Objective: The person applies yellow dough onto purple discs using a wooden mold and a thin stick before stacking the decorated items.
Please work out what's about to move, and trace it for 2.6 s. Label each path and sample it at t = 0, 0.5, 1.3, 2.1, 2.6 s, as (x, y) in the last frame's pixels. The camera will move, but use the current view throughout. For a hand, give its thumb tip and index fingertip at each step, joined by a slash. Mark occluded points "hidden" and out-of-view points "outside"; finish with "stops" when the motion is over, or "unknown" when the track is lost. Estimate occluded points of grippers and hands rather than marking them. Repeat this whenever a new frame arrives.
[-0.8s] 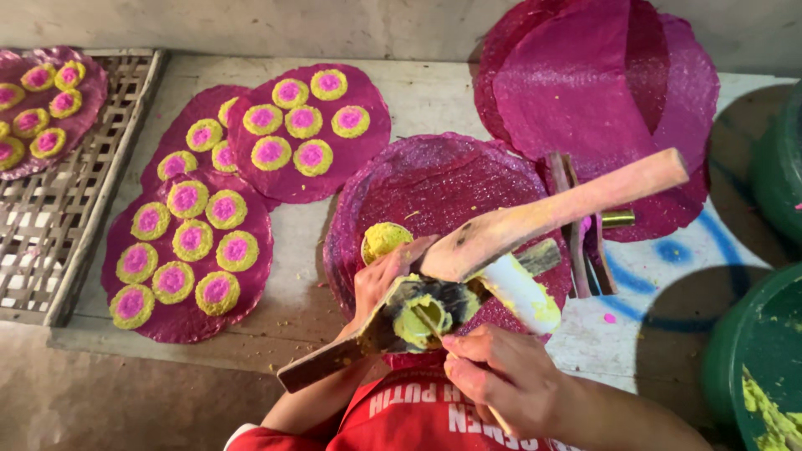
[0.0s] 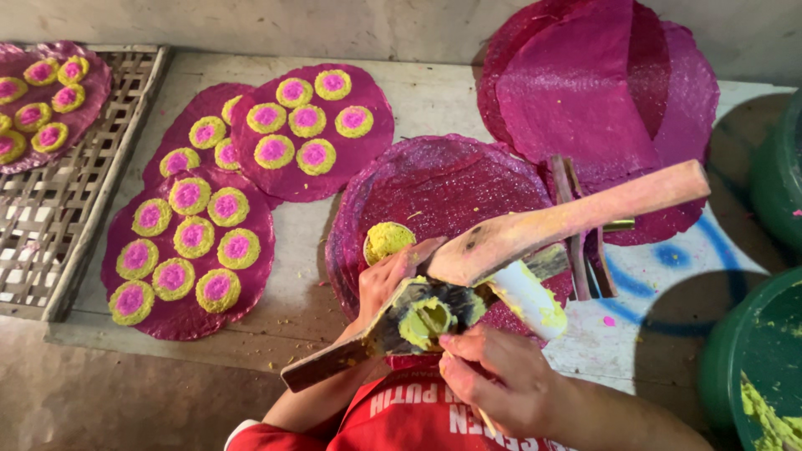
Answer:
thin wooden stick: (460, 373) (477, 371) (471, 371) (469, 361) (486, 381)
right hand: (449, 368)/(449, 361) (456, 351)/(449, 347) (464, 354)/(453, 345) (449, 348)/(444, 340) (479, 365)/(473, 358)

